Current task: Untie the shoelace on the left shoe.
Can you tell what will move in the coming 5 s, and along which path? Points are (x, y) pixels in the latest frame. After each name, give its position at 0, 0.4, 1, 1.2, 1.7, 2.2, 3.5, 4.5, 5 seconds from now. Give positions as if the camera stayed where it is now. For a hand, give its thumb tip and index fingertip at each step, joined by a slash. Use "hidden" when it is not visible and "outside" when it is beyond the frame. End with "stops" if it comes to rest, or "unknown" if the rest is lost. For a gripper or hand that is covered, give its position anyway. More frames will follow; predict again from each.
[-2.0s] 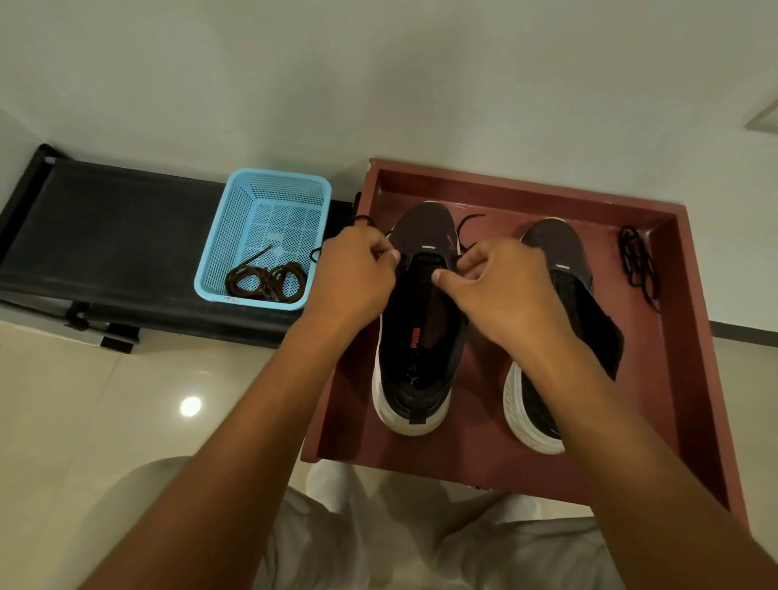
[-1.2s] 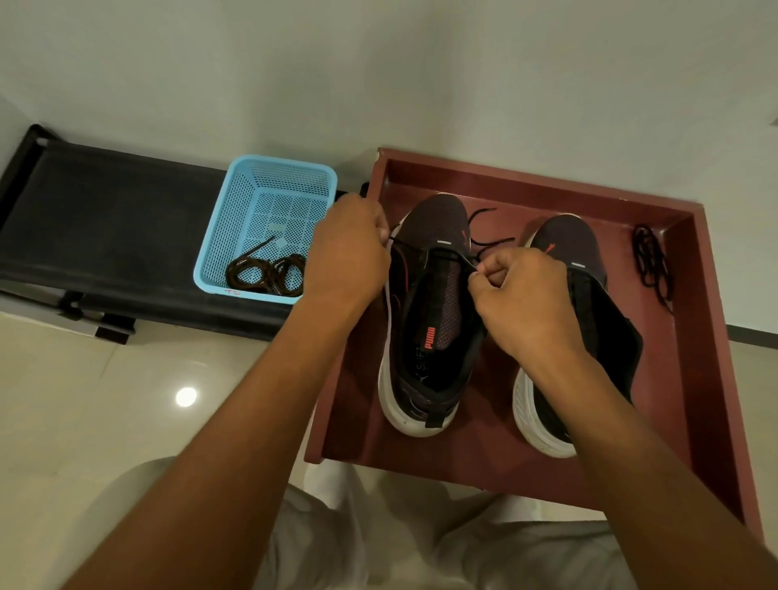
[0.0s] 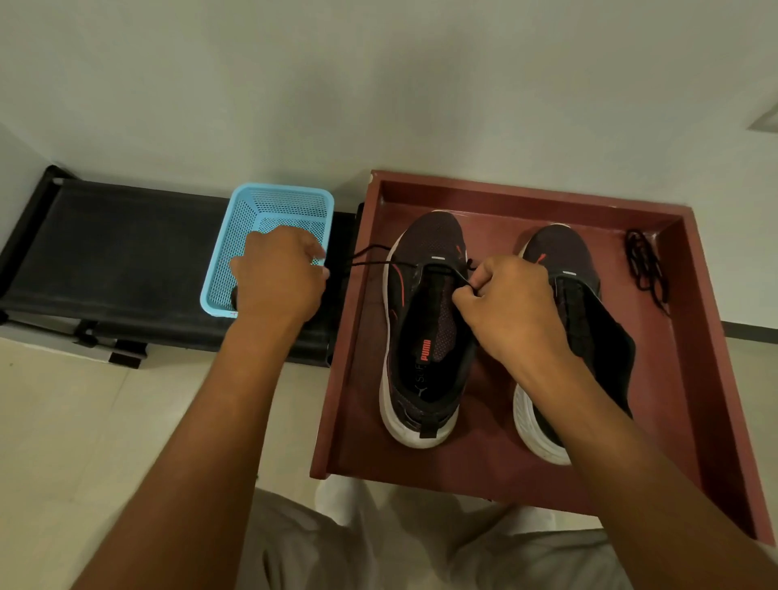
black shoelace: (371, 260) (410, 265) (391, 257) (320, 275) (379, 248) (309, 267) (314, 266) (465, 224) (539, 197)
left hand: (329, 265)/(320, 241) (403, 258)/(409, 256) (390, 260)/(402, 238) (399, 259)/(409, 255) (373, 251)/(377, 245) (397, 263)/(406, 248) (406, 262)/(414, 239) (461, 219)/(463, 223) (465, 226)/(477, 228)
right hand: (463, 285)/(469, 294) (460, 285)/(467, 296) (462, 286)/(469, 301) (460, 286)/(468, 300) (460, 285)/(465, 298) (458, 285)/(463, 293) (456, 282)/(466, 297) (473, 229)/(470, 234) (617, 185)/(615, 183)

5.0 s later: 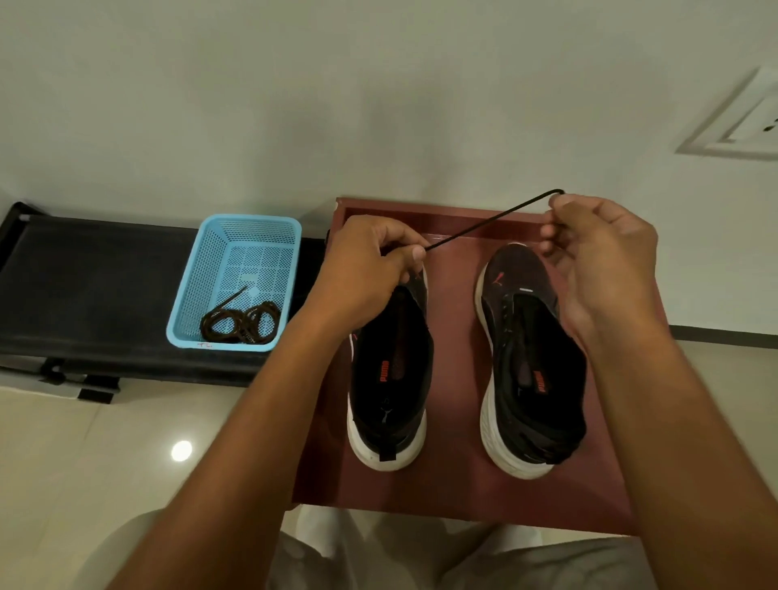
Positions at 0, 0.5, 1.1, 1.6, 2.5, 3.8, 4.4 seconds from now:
black shoelace: (486, 221) (519, 264) (489, 236) (579, 238) (525, 284) (529, 272) (586, 245)
left hand: (420, 251)/(430, 253) (478, 279)/(486, 290) (472, 218)/(477, 227) (493, 249)/(501, 253) (449, 236)/(452, 244) (513, 248)/(510, 254) (500, 246)/(500, 254)
right hand: (556, 209)/(554, 206) (580, 221)/(592, 209) (476, 241)/(465, 270) (615, 207)/(573, 213) (612, 196)/(584, 220) (543, 212)/(539, 241) (621, 204)/(613, 220)

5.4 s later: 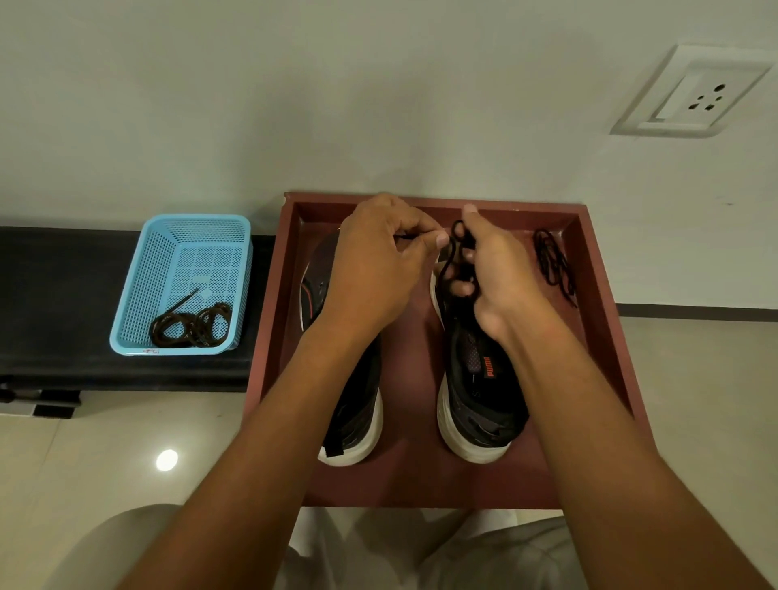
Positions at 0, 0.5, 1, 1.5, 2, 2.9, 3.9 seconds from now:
black sneaker with white sole: (361, 366) (361, 366) (361, 366) (361, 366) (361, 366) (361, 366) (338, 372)
black shoelace: (457, 253) (467, 256) (549, 241) (559, 277) (544, 313) (541, 308) (563, 329)
left hand: (439, 234)/(444, 235) (446, 236)/(442, 227) (459, 225)/(470, 238) (490, 247)/(500, 253) (491, 241)/(500, 248) (489, 252)/(497, 256) (375, 299)/(359, 232)
right hand: (464, 209)/(453, 236) (484, 206)/(468, 231) (564, 189)/(553, 214) (563, 269)/(563, 286) (557, 321)/(557, 307) (545, 325)/(530, 314) (413, 279)/(435, 217)

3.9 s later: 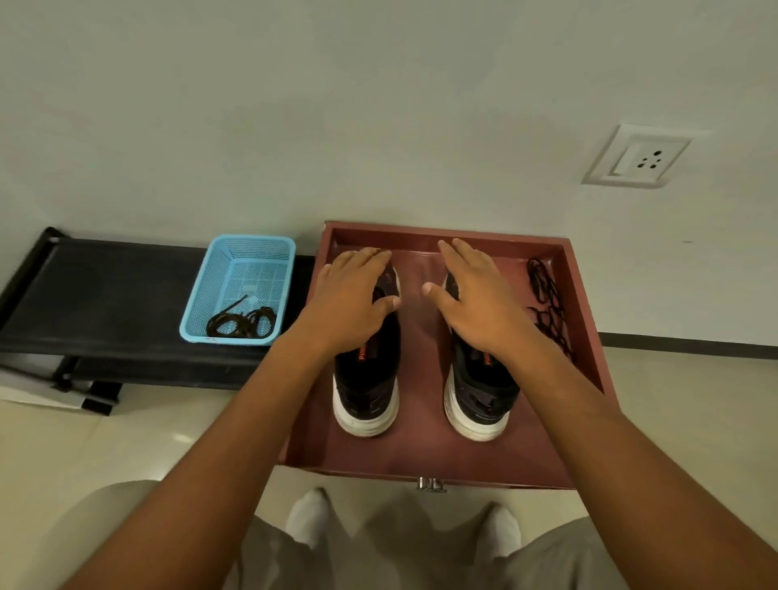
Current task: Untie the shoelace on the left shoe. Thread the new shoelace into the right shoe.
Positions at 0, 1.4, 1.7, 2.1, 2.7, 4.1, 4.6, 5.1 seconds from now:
black sneaker with white sole: (367, 350) (353, 317) stops
brown shoelace: (260, 321) (260, 321) (260, 321) (260, 321) (260, 321) (277, 243) (425, 232) (501, 277)
left hand: (397, 297)/(386, 247) (330, 287)/(328, 293) (329, 274)/(322, 280) (230, 271)/(217, 242) (232, 322)/(211, 276) (266, 290)/(240, 247) (390, 262)/(380, 231) (464, 307)/(471, 306)
right hand: (426, 283)/(444, 239) (367, 288)/(369, 286) (355, 271)/(366, 261) (294, 279)/(306, 239) (248, 311)/(246, 282) (285, 224)/(278, 219) (433, 217)/(427, 208) (507, 248)/(513, 240)

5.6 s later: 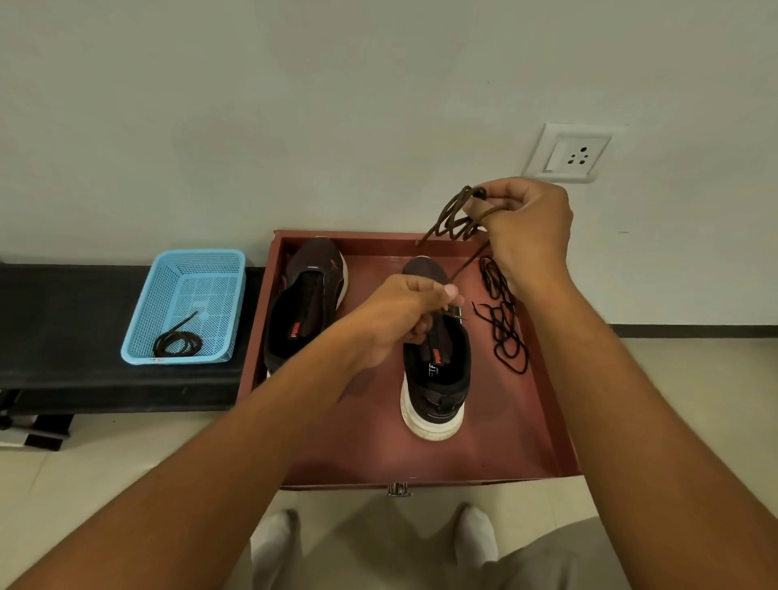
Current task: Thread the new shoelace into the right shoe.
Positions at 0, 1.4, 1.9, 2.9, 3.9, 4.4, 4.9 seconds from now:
black sneaker with white sole: (434, 350) (431, 348) (416, 369) (412, 377) stops
brown shoelace: (459, 221) (447, 335) (425, 348) (422, 354) (466, 374) (511, 350) (525, 383)
left hand: (451, 291)/(459, 307) (417, 318)/(409, 321) (395, 344)/(391, 329) (402, 289)/(409, 305) (431, 323)/(410, 337) (467, 314)/(455, 337) (476, 360)/(456, 360)
right hand: (467, 201)/(475, 192) (451, 322)/(462, 321) (444, 347)/(445, 341) (422, 302)/(419, 302) (468, 325)/(462, 332) (513, 275)/(508, 280) (484, 305)/(476, 309)

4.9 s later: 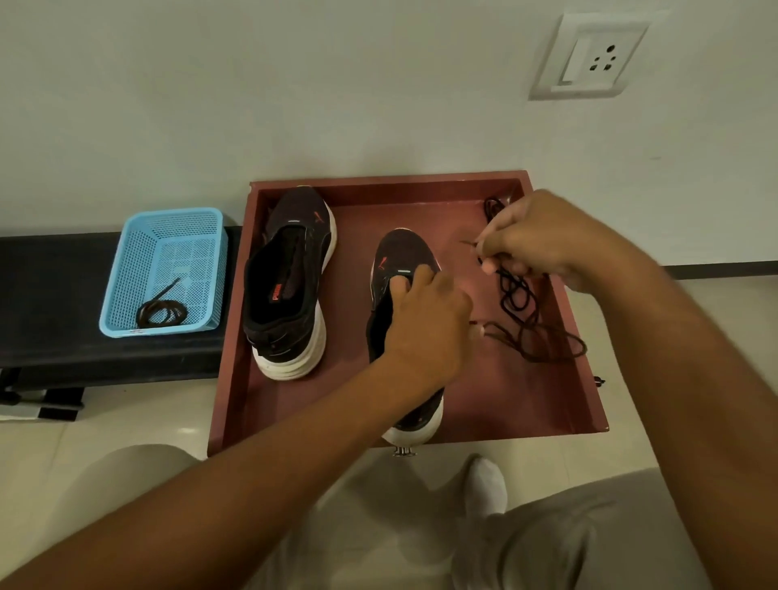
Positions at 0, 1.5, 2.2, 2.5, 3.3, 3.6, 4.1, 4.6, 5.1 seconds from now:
brown shoelace: (535, 338) (482, 348) (491, 348) (482, 348) (487, 349) (486, 353) (496, 358) (495, 357) (488, 337)
left hand: (479, 315)/(457, 316) (417, 292)/(412, 285) (414, 287)/(411, 282) (414, 286)/(411, 281) (420, 287)/(412, 282) (407, 304)/(405, 281) (417, 304)/(411, 284) (416, 284)/(412, 284) (383, 262)/(386, 271)
right hand: (487, 253)/(478, 258) (430, 277)/(425, 279) (437, 280)/(429, 276) (427, 284)/(420, 279) (416, 283)/(423, 280) (418, 298)/(425, 289) (440, 304)/(428, 287) (436, 300)/(427, 287) (435, 293)/(441, 280)

